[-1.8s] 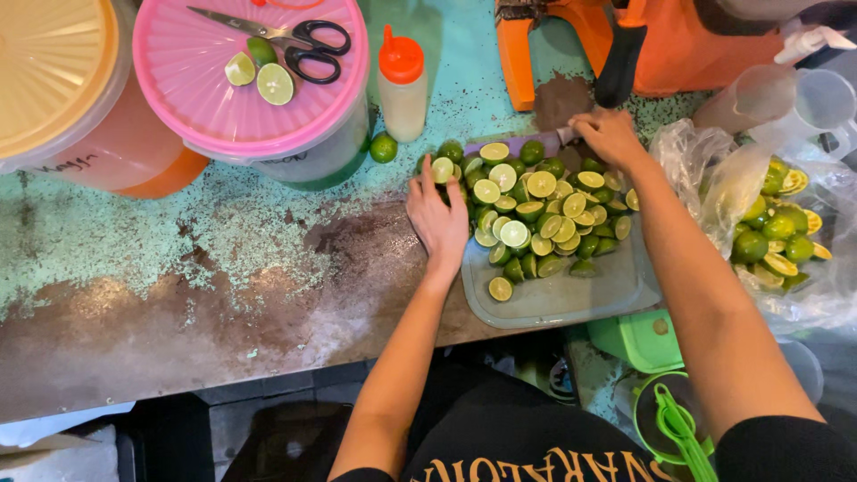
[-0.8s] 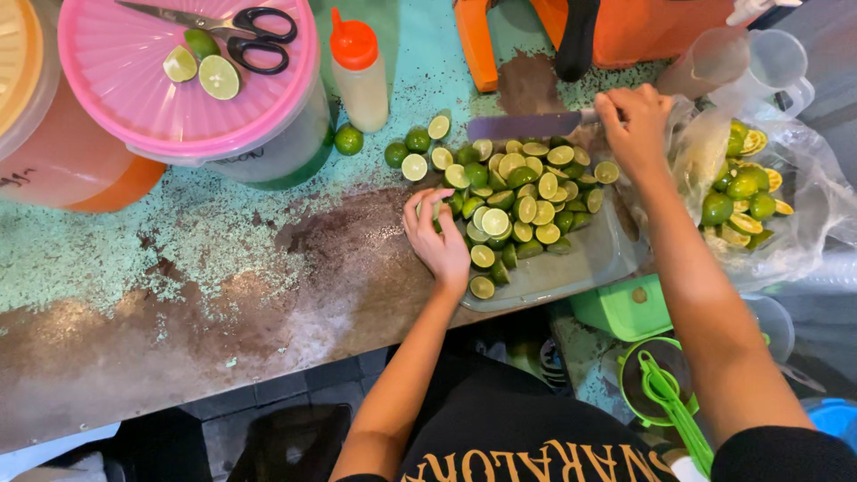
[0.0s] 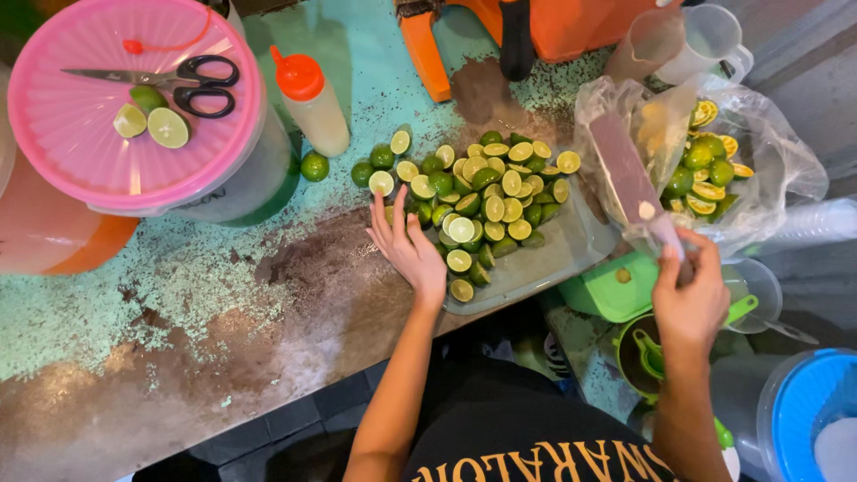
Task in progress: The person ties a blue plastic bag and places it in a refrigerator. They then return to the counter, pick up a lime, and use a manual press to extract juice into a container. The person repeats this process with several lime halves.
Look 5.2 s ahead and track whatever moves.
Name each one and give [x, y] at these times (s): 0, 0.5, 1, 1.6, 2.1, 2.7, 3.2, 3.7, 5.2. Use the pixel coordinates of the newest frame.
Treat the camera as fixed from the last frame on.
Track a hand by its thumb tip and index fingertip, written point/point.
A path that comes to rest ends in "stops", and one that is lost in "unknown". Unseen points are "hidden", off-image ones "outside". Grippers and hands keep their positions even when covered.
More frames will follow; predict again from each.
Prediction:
pink kitchen knife: [639, 197] [602, 226] [588, 216] [565, 199] stops
round green lime: [315, 166] [315, 166] [315, 166] [307, 158] [539, 255] stops
lime half: [363, 174] [363, 174] [363, 174] [363, 174] [363, 174] [363, 174] [360, 184] [417, 207] hidden
lime half: [382, 157] [382, 157] [382, 157] [382, 157] [382, 157] [382, 157] [372, 165] [423, 132] hidden
lime half: [399, 142] [399, 142] [399, 142] [399, 142] [399, 142] [395, 147] [419, 138] [443, 128] hidden
lime half: [380, 183] [380, 183] [380, 183] [380, 183] [380, 183] [380, 183] [382, 177] [441, 140] hidden
lime half: hidden hidden [553, 128] [561, 138] [564, 218] hidden hidden hidden hidden
left hand: [410, 217]/[405, 189] [410, 220]/[402, 188] [344, 202]/[326, 172] [336, 176]/[319, 161] [544, 272]/[538, 247] [506, 284]/[507, 262] [372, 195]/[349, 166] [429, 224]/[402, 193] [478, 304]/[449, 276]
right hand: [668, 250]/[682, 234] [630, 264]/[634, 252] [571, 198]/[566, 181] [561, 154]/[566, 122] [557, 229]/[571, 196] [400, 197]/[379, 145] [390, 196]/[359, 170] [431, 155]/[420, 131] [587, 233]/[600, 215]

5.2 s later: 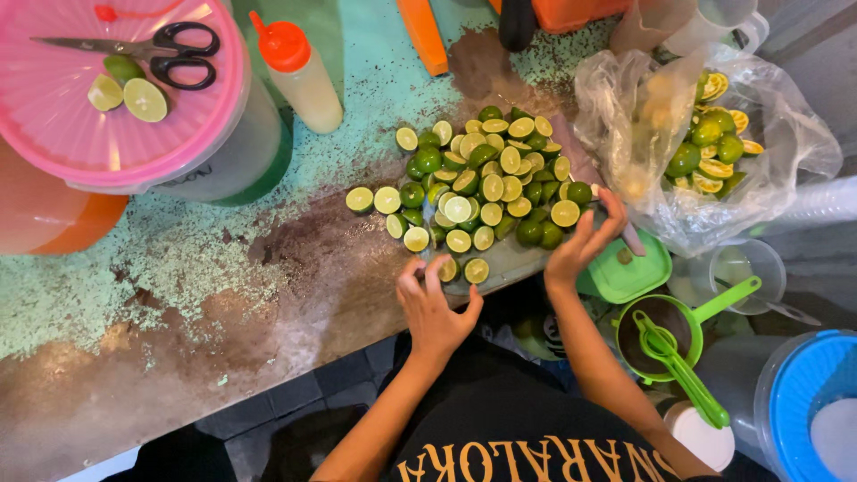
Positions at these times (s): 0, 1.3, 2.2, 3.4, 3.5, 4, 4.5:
lime half: [359, 199] [357, 207] [360, 223] hidden hidden hidden hidden
left hand: [473, 285]/[443, 256] [381, 233]/[388, 179] [389, 235]/[375, 212] [534, 186]/[544, 144] [536, 186]/[545, 145] [427, 264]/[398, 228] [470, 243]/[424, 214]
right hand: [586, 213]/[600, 194] [398, 155]/[384, 140] [410, 214]/[392, 195] [543, 183]/[553, 140] [539, 182]/[549, 142] [536, 265]/[548, 236] [511, 259]/[525, 227]

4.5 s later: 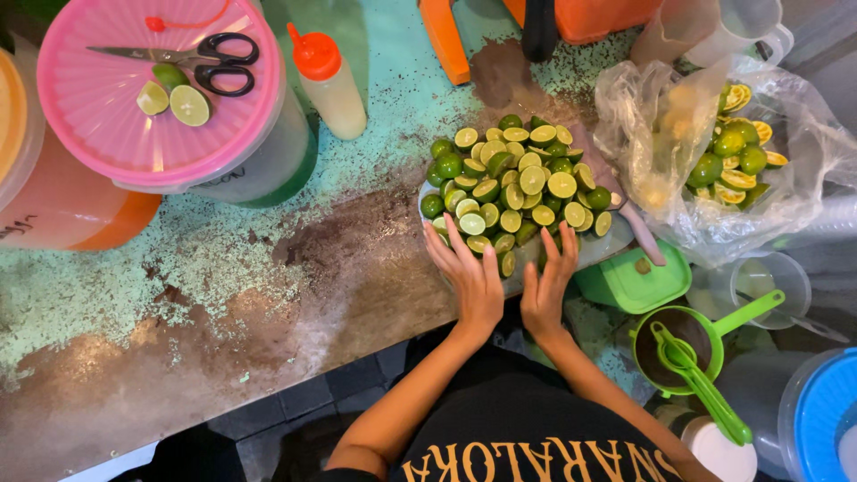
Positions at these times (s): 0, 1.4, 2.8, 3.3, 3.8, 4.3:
green handheld citrus press: [691, 372] [691, 372] [691, 372] [691, 372] [676, 367] [672, 367]
lime half: [599, 198] hidden [610, 181] [736, 418] hidden hidden
left hand: [489, 246]/[444, 217] [464, 173]/[434, 160] [537, 226]/[551, 230] [644, 334]/[651, 365] [641, 357]/[651, 373] [651, 361]/[657, 379]
right hand: [529, 263]/[544, 232] [438, 158]/[441, 130] [626, 175]/[604, 161] [763, 421]/[763, 404] [683, 390]/[699, 379] [670, 376]/[679, 381]

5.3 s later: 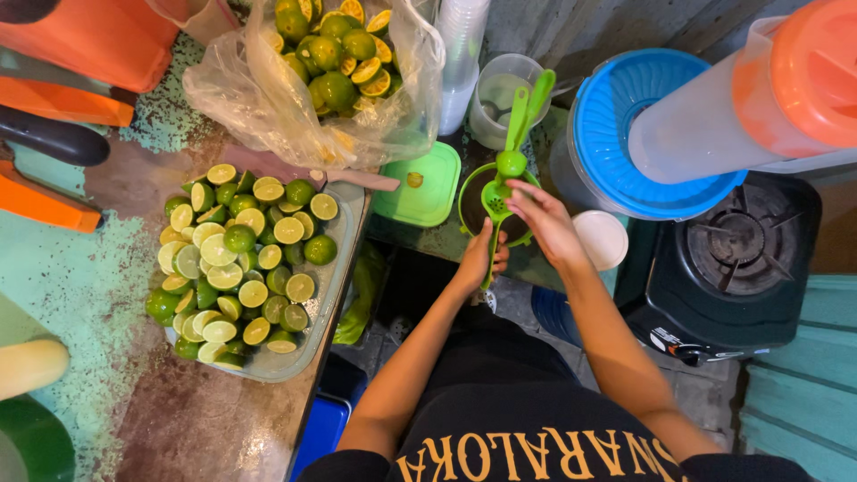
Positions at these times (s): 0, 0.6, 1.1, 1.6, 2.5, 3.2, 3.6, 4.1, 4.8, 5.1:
green handheld citrus press: [499, 194] [505, 190] [505, 194] [515, 206] [505, 219] [503, 215] [503, 215] [505, 219] [513, 198] [516, 188]
lime half: hidden hidden [505, 201] [505, 201] [505, 201] [505, 201] [505, 201] [505, 201] [505, 201] [489, 178]
left hand: [486, 220]/[503, 243] [488, 219]/[504, 242] [487, 222]/[502, 245] [491, 225]/[503, 255] [533, 274]/[513, 281] [525, 275]/[509, 273] [520, 279]/[512, 274] [520, 279]/[515, 276] [492, 246]/[509, 256] [494, 244]/[510, 254]
right hand: [519, 197]/[510, 186] [497, 208]/[493, 191] [596, 119]/[583, 88] [530, 213]/[508, 225] [516, 239]/[500, 230] [490, 221]/[496, 228] [495, 223]/[501, 235] [495, 228]/[500, 241] [561, 166]/[537, 170] [515, 220]/[510, 202]

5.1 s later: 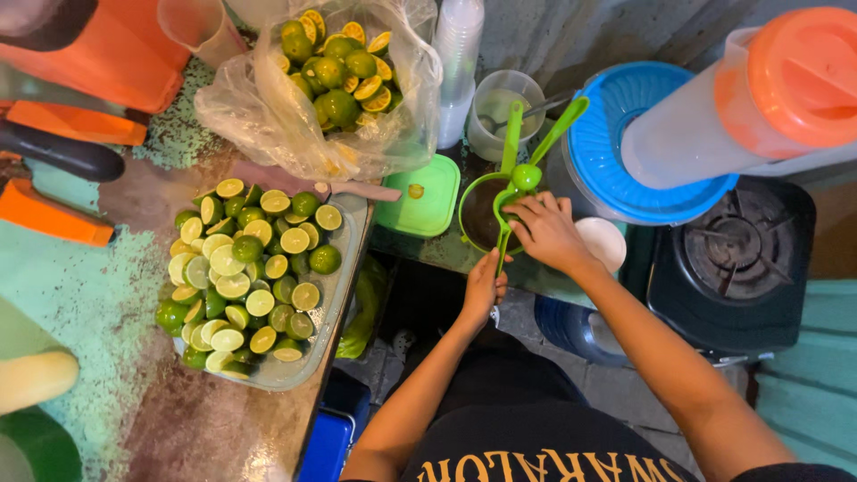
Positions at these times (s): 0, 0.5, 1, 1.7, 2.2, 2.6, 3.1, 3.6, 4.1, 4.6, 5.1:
green handheld citrus press: [513, 195] [509, 194] [498, 186] [509, 197] [504, 196] [506, 195] [501, 200] [507, 205] [515, 214] stops
lime half: [486, 186] [457, 146] hidden hidden hidden hidden hidden hidden hidden hidden hidden
lime half: [328, 217] [328, 217] [328, 217] [439, 210] [507, 201] [504, 203] [498, 207] [498, 207] hidden hidden hidden
left hand: [494, 252]/[510, 261] [496, 242]/[513, 250] [479, 240]/[489, 251] [481, 246]/[488, 260] [484, 242]/[498, 255] [484, 243]/[498, 255] [479, 245]/[492, 259] [482, 247]/[494, 259] [493, 255]/[499, 267] [497, 253]/[505, 265] [521, 273]/[513, 283]
right hand: [514, 228]/[508, 210] [470, 141]/[461, 151] [349, 216]/[330, 188] [430, 216]/[430, 204] [507, 206]/[515, 195] [496, 209]/[501, 202] [594, 126]/[578, 101] [548, 190]/[530, 217] [538, 229]/[494, 235] [519, 236]/[498, 232] [514, 243]/[504, 238]

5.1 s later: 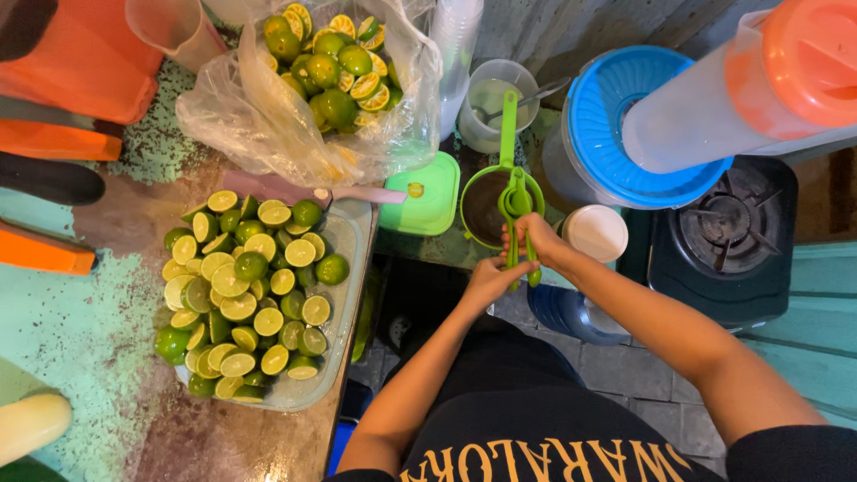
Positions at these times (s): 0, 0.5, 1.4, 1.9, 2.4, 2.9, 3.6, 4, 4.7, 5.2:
green handheld citrus press: [518, 212] [510, 214] [504, 206] [503, 202] [500, 205] [497, 215] hidden hidden hidden hidden
left hand: [532, 267]/[522, 277] [524, 272]/[521, 275] [529, 271]/[523, 266] [529, 257]/[488, 249] [519, 248]/[480, 246] [483, 246]/[453, 246] outside outside outside outside
right hand: [518, 237]/[506, 231] [508, 238]/[505, 237] [491, 219]/[498, 229] [490, 213]/[488, 219] [496, 215]/[494, 217] [514, 202]/[518, 169] outside outside outside outside

